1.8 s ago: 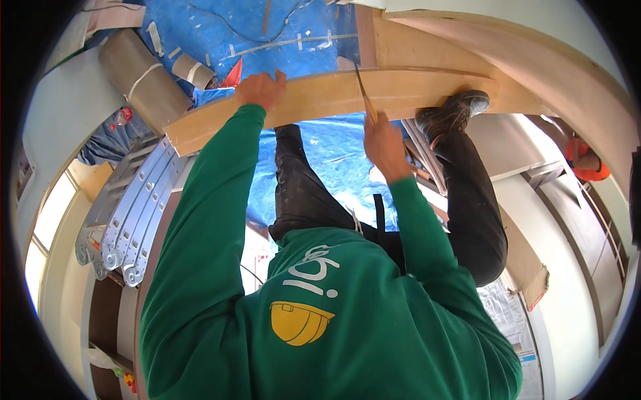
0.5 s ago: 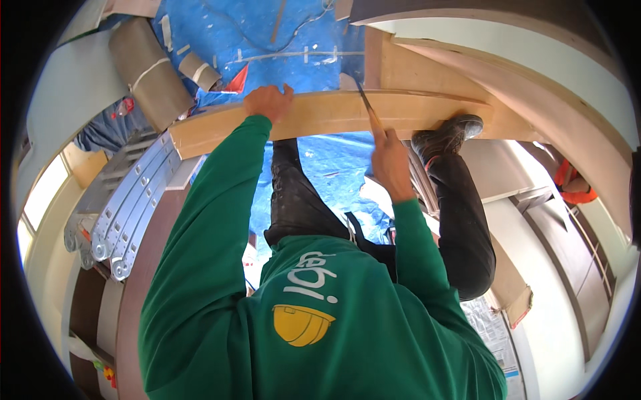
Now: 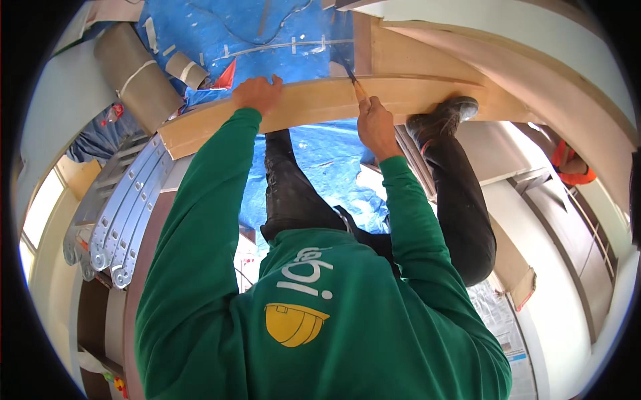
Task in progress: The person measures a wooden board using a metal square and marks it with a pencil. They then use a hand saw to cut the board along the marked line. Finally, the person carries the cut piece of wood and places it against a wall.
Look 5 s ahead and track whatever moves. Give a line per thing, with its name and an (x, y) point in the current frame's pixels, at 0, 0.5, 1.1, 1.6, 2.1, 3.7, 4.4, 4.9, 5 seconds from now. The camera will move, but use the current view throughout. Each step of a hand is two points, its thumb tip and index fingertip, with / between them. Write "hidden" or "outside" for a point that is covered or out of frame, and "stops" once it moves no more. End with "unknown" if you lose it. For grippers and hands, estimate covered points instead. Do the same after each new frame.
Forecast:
hand saw with orange handle: (356, 83) (355, 79) (355, 81) (354, 80) (352, 77) (359, 101) (375, 141) (373, 138) (371, 134)
right hand: (365, 104)/(367, 107) (358, 94)/(361, 100) (360, 100)/(365, 105) (358, 100)/(362, 106) (356, 98)/(359, 100) (369, 131)/(369, 121) (383, 166)/(380, 140) (380, 159)/(378, 144) (375, 154)/(374, 136)

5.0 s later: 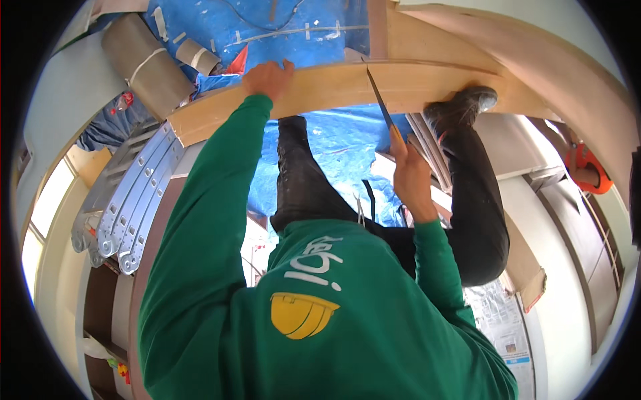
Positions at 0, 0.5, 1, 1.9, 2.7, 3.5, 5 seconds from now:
hand saw with orange handle: (389, 120) (392, 132) (394, 131) (373, 77) (386, 121) (375, 87) (368, 70)
right hand: (393, 141)/(392, 123) (396, 159)/(397, 131) (401, 160)/(398, 136) (381, 106)/(383, 103) (391, 147)/(389, 125) (385, 116)/(383, 104) (372, 101)/(376, 99)

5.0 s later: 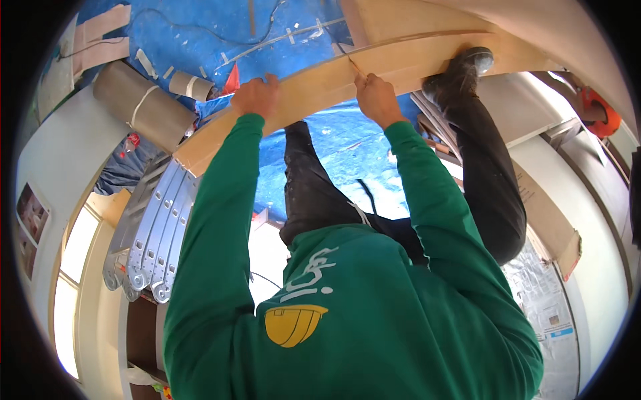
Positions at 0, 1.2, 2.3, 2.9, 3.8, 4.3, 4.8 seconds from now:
hand saw with orange handle: (350, 60) (379, 100) (417, 133) (392, 159) (297, 142) (288, 151) (282, 158)
left hand: (272, 78)/(264, 90) (269, 78)/(262, 91) (270, 75)/(261, 81) (297, 56)/(323, 59) (144, 85)/(176, 73) (116, 86)/(148, 79) (98, 110)/(130, 120)
right hand: (363, 90)/(367, 87) (401, 130)/(391, 106) (452, 176)/(438, 189) (412, 207)/(415, 186) (334, 157)/(326, 167) (326, 172)/(311, 180) (325, 172)/(332, 197)

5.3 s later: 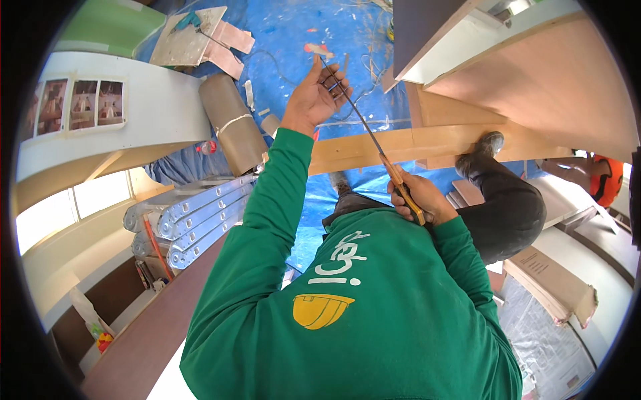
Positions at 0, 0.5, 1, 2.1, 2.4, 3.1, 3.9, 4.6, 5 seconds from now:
hand saw with orange handle: (378, 148) (376, 151) (370, 134) (388, 148) (398, 151) (377, 146) (400, 167) (380, 158) (389, 152)
left hand: (315, 57)/(335, 69) (319, 57)/(334, 71) (326, 67)/(346, 69) (346, 78)/(355, 95) (374, 94)/(375, 93) (310, 100)/(324, 108) (328, 86)/(337, 83) (333, 95)/(344, 85) (323, 102)/(337, 105)
right hand: (400, 165)/(394, 191) (397, 169)/(391, 193) (387, 151)/(375, 174) (403, 164)/(395, 178) (408, 170)/(394, 184) (397, 163)/(403, 173) (414, 170)/(404, 184) (404, 169)/(387, 199) (404, 171)/(409, 176)

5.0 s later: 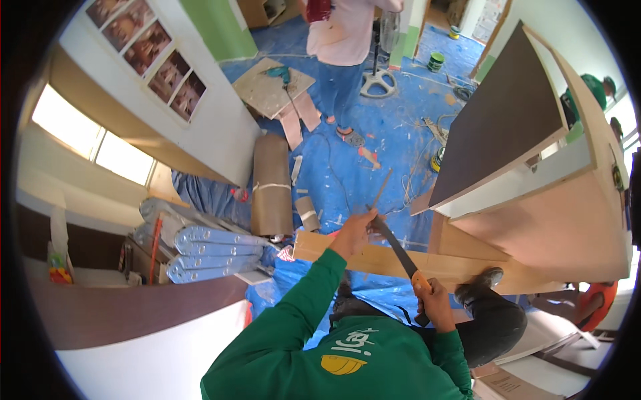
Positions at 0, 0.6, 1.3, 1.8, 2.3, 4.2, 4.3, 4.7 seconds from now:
hand saw with orange handle: (410, 267) (396, 280) (405, 269) (410, 265) (408, 267) (437, 269) (432, 268) (435, 279)
left hand: (372, 210)/(381, 217) (350, 225)/(360, 238) (339, 83)/(340, 83) (392, 184)/(403, 188) (401, 186)/(407, 191) (350, 271)/(354, 241) stops
right hand: (417, 285)/(419, 291) (404, 292)/(408, 302) (412, 286)/(409, 297) (422, 276)/(410, 289) (415, 278)/(407, 291) (444, 286)/(440, 292) (438, 283)/(433, 289) (440, 294)/(436, 298)

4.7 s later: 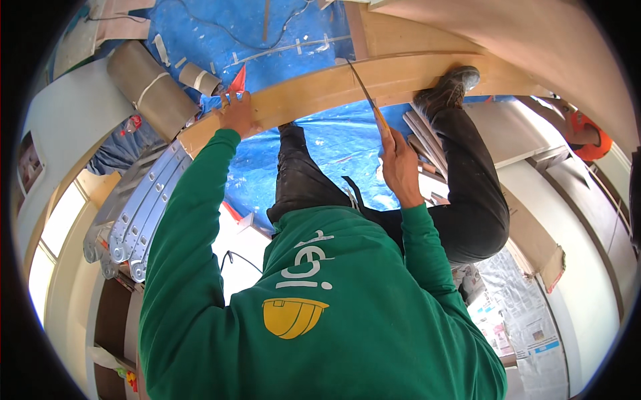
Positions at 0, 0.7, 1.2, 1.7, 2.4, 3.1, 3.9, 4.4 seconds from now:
hand saw with orange handle: (373, 105) (382, 118) (353, 73) (383, 126) (364, 95) (359, 81) (382, 124) (375, 109)
left hand: (258, 126)/(245, 94) (261, 125)/(246, 92) (261, 100)/(245, 93) (252, 86)/(246, 101) stops
right hand: (387, 131)/(385, 132) (399, 148)/(393, 139) (360, 86)/(361, 95) (398, 155)/(389, 128) (374, 116)/(372, 107) (368, 101)/(370, 100) (388, 139)/(386, 131) (389, 135)/(383, 119)

